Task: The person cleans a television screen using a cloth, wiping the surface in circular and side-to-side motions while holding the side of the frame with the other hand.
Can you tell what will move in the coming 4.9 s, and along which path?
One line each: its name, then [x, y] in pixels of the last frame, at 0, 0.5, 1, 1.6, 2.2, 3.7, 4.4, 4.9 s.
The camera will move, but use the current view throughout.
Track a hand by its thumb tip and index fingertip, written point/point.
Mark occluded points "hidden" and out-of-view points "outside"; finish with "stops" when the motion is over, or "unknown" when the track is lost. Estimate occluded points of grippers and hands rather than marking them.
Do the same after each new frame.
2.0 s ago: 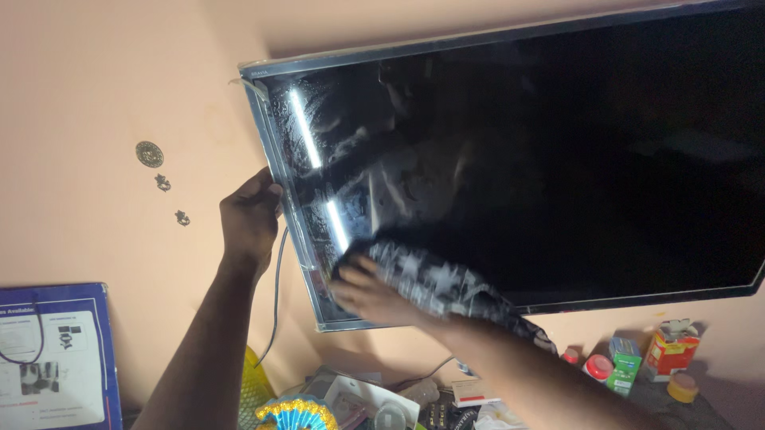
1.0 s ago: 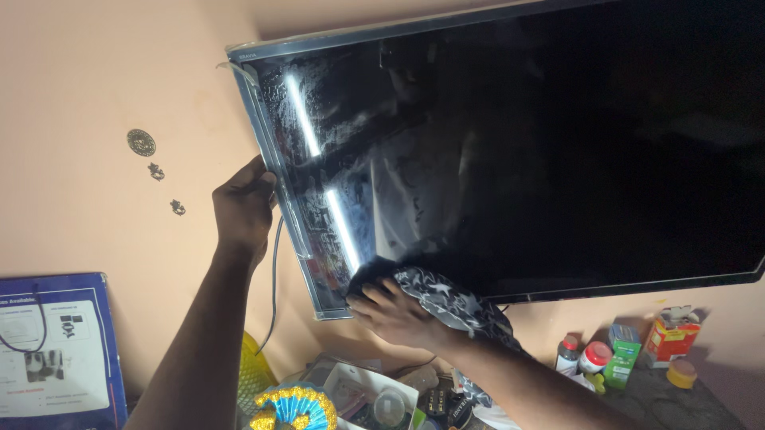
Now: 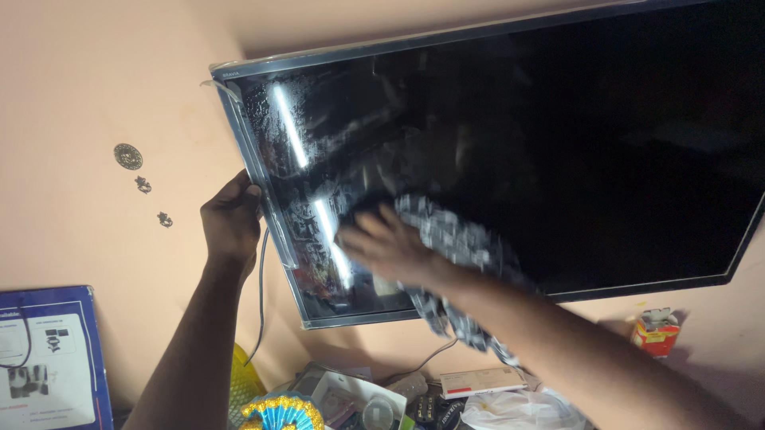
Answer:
black cloth with white stars: [445, 241] [458, 288] [457, 230] [480, 292] [469, 278] [448, 268] [344, 234] [326, 275]
left hand: [257, 189]/[262, 167] [260, 189]/[264, 170] [259, 187]/[263, 168] [258, 187]/[264, 168] [258, 189]/[264, 169] [260, 188]/[271, 183] [271, 190]/[282, 179] [265, 201]/[278, 185]
right hand: [356, 248]/[337, 239] [392, 258]/[372, 258] [378, 158]/[354, 148] [410, 297]/[401, 290] [413, 221]/[384, 211] [415, 202]/[388, 181] [299, 105]/[284, 81] [272, 188]/[252, 162]

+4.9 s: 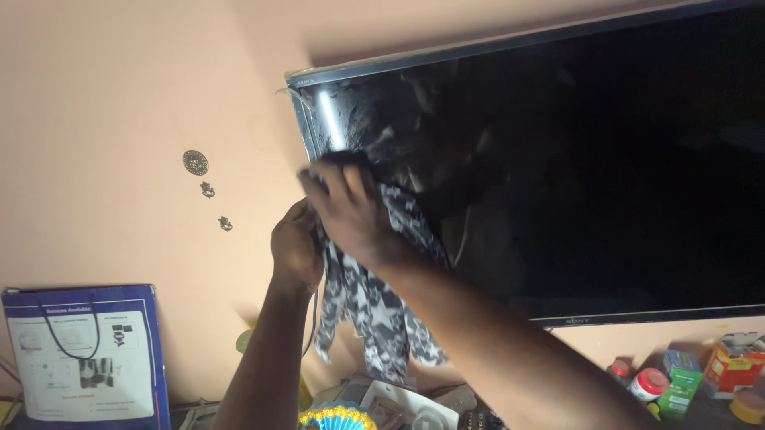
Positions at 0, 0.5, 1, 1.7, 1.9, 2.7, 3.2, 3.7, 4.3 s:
black cloth with white stars: [373, 287] [443, 322] [408, 286] [386, 244] [424, 153] [393, 197] [433, 323] [411, 194] [427, 227]
left hand: [313, 211]/[325, 196] [309, 210]/[321, 201] [358, 224]/[319, 200] [353, 206]/[358, 183] [322, 194]/[298, 167] [324, 200]/[328, 179] [314, 191]/[322, 173] [314, 198]/[323, 175] [310, 191]/[319, 173]
right hand: [322, 199]/[305, 175] [367, 332]/[355, 319] [374, 182]/[358, 168] [380, 214]/[364, 164] [428, 121]/[408, 92] [332, 222]/[318, 189] [393, 346]/[374, 340] [344, 203]/[316, 190] [385, 237]/[354, 215]

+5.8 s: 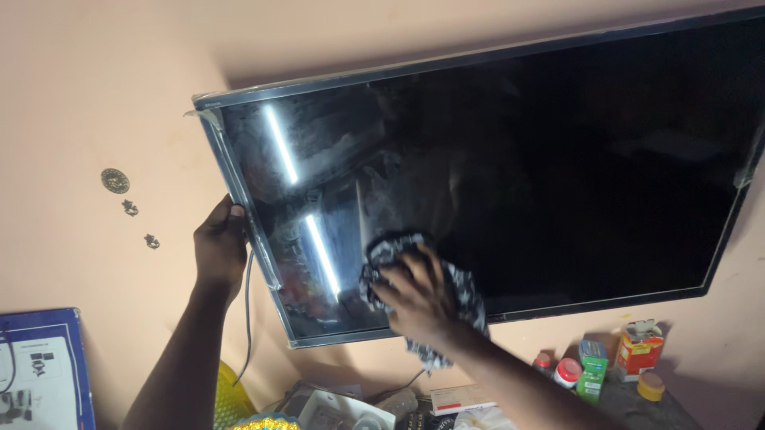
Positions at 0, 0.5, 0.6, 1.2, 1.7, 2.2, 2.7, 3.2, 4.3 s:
black cloth with white stars: [430, 287] [427, 293] [417, 259] [408, 192] [475, 195] [588, 191] [657, 183] [663, 212] [505, 273]
left hand: [240, 208]/[252, 192] [231, 209]/[249, 200] [230, 211]/[246, 199] [294, 126]/[281, 94] [374, 97]/[358, 82] [367, 83]/[356, 82] [341, 80]/[331, 92] [348, 73]/[331, 83] [369, 69]/[356, 85]
right hand: [390, 307]/[377, 288] [399, 297]/[380, 290] [394, 224]/[373, 213] [372, 130]/[352, 93] [457, 135]/[449, 103] [592, 133]/[603, 92] [692, 110]/[723, 70] [664, 121]/[669, 98] [421, 292]/[414, 282]

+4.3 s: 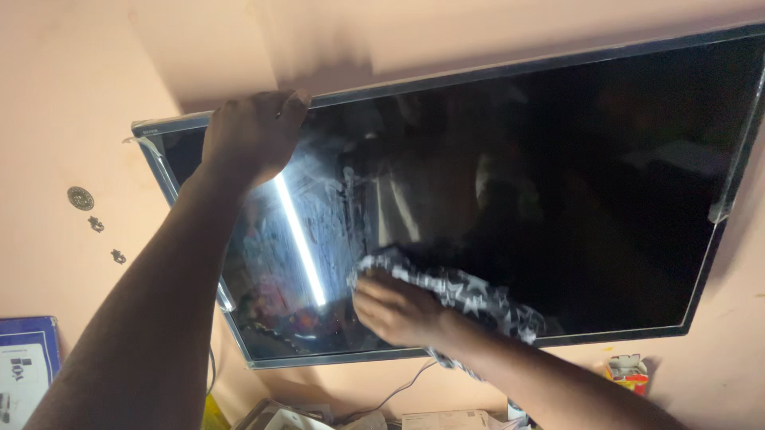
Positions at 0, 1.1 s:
black cloth with white stars: [454, 296] [436, 269]
left hand: [300, 92]/[298, 105] [292, 64]/[284, 125]
right hand: [368, 313]/[361, 302] [372, 283]/[366, 278]

